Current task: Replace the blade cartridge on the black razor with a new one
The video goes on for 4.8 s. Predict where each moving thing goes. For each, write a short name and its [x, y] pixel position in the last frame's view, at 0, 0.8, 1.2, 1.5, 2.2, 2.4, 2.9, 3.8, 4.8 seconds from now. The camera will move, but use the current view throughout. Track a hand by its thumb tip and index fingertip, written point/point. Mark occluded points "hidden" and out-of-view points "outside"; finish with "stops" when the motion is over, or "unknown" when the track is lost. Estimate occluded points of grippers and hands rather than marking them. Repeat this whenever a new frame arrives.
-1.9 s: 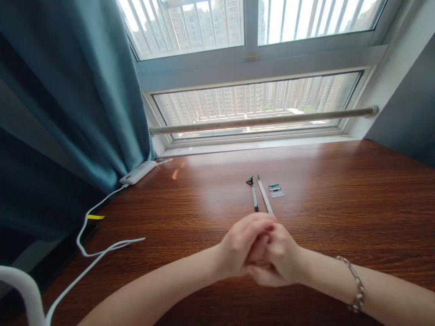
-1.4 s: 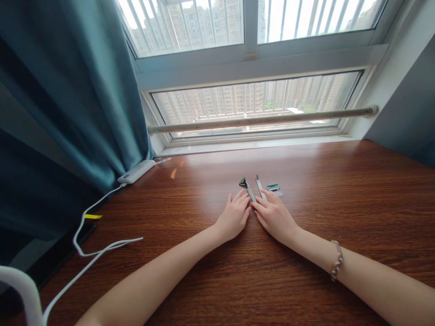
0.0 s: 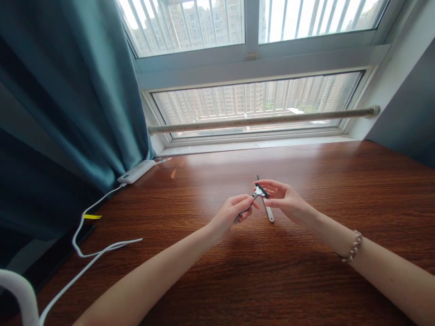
green and black blade cartridge: [262, 190] [263, 197] [264, 199] [266, 202] [265, 202] [270, 191] [255, 213] [254, 216] [254, 216]
white toothbrush: [266, 201] [266, 201] [266, 201] [266, 201] [266, 201] [266, 201] [266, 201] [277, 182] [280, 201]
left hand: [253, 197]/[259, 210] [253, 201]/[250, 218] [254, 201]/[249, 219] [254, 204]/[247, 222] [251, 202]/[247, 222] [246, 196]/[244, 215] [243, 190]/[248, 210] [249, 200]/[250, 209] [244, 213]/[249, 212]
right hand: [265, 204]/[257, 184] [263, 212]/[258, 190] [264, 211]/[258, 191] [266, 217]/[260, 194] [266, 216]/[261, 193] [273, 203]/[266, 186] [256, 221]/[254, 211] [277, 194]/[276, 197] [293, 212]/[294, 216]

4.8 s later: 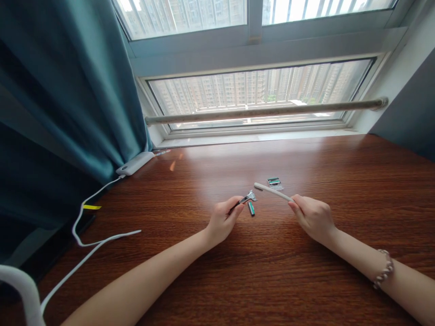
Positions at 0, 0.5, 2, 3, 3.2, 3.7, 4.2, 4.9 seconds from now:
black and silver razor handle: [240, 203] [242, 207] [239, 212] [245, 218] [245, 221] [242, 214] stops
white toothbrush: [280, 195] [280, 198] [277, 200] [274, 203] [274, 206] [275, 205] [274, 206] [277, 202]
left hand: [242, 206]/[248, 205] [246, 211]/[252, 211] [243, 200]/[245, 215] [252, 208]/[252, 214] [249, 205]/[252, 216] [245, 202]/[252, 211] stops
right hand: [292, 205]/[293, 209] [291, 206]/[295, 212] [284, 212]/[288, 219] stops

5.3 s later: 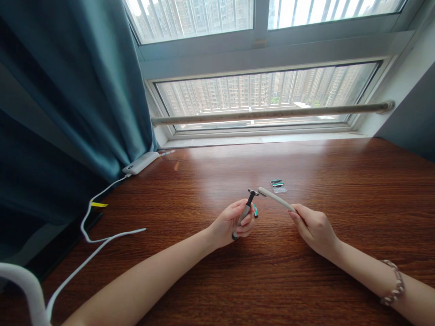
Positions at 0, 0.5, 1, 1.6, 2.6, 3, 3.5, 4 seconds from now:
white toothbrush: [281, 202] [281, 204] [282, 209] [282, 204] [275, 210] [281, 200] stops
left hand: [246, 204]/[253, 212] [248, 206]/[251, 209] [252, 215]/[254, 212] [250, 210]/[255, 211] [247, 202]/[256, 214] [247, 203]/[255, 214] [251, 207]/[251, 209] [254, 211]/[249, 209]

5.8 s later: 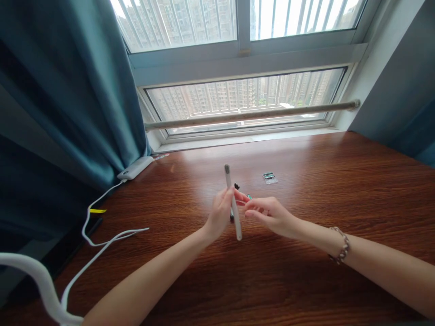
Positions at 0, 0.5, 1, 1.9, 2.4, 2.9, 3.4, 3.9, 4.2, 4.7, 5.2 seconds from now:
green and black blade cartridge: [249, 197] [251, 202] [252, 200] [265, 180] [265, 178] [265, 178] [265, 179] [265, 178] [262, 183] stops
white toothbrush: [233, 203] [230, 202] [235, 204] [242, 188] [242, 189] [243, 191] [246, 193] [243, 190] [246, 194] [246, 194] [244, 191]
left hand: [236, 189]/[244, 202] [244, 191]/[241, 195] [250, 196]/[250, 203] [244, 191]/[246, 200] [245, 190]/[248, 202] [246, 191]/[248, 204] [247, 193]/[251, 206] [245, 191]/[250, 203] [248, 195]/[251, 207] [248, 195]/[249, 208] [245, 193]/[248, 204]
right hand: [247, 215]/[246, 216] [252, 209]/[251, 198] [254, 213]/[251, 192] [267, 188]/[262, 174] [266, 188]/[261, 174] [266, 185]/[263, 173] [265, 185]/[263, 176] [265, 187]/[263, 175] [263, 194]/[260, 179] stops

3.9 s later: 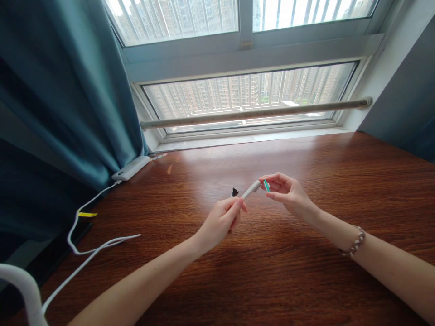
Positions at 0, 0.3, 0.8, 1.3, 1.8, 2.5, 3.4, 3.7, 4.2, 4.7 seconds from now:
green and black blade cartridge: [266, 186] [263, 192] [264, 193] [266, 192] [266, 190] [264, 192] [263, 191] [263, 195] [264, 193] [267, 188]
white toothbrush: [241, 199] [245, 204] [245, 204] [243, 200] [241, 200] [247, 206] [245, 206] [240, 200] [242, 201] [245, 204]
right hand: [266, 197]/[265, 182] [264, 205]/[261, 187] [264, 205]/[262, 186] [265, 205]/[264, 185] [266, 201]/[263, 182] [264, 205]/[263, 185] [264, 205]/[268, 173] [264, 209]/[268, 177] [264, 206]/[270, 174] [267, 200]/[276, 170]

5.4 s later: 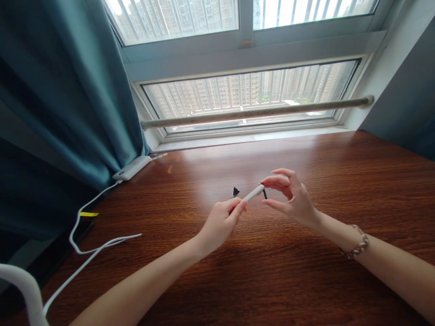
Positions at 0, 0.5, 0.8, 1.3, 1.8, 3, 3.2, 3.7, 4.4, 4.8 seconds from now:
white toothbrush: [243, 202] [241, 201] [243, 202] [236, 195] [239, 199] [244, 201] [241, 199] [242, 201] stops
left hand: [246, 203]/[247, 215] [244, 202]/[244, 214] [246, 204]/[248, 214] [238, 195]/[244, 206] [242, 198]/[247, 210] [246, 203]/[250, 215] [242, 201]/[248, 212] [245, 203]/[248, 213] stops
right hand: [266, 206]/[275, 175] [266, 200]/[277, 170] [265, 205]/[274, 171] [270, 186]/[265, 181] [269, 187]/[265, 183] [264, 197]/[256, 192] [264, 197]/[258, 190] [262, 198]/[255, 190] [266, 202]/[265, 170] [268, 198]/[264, 172]

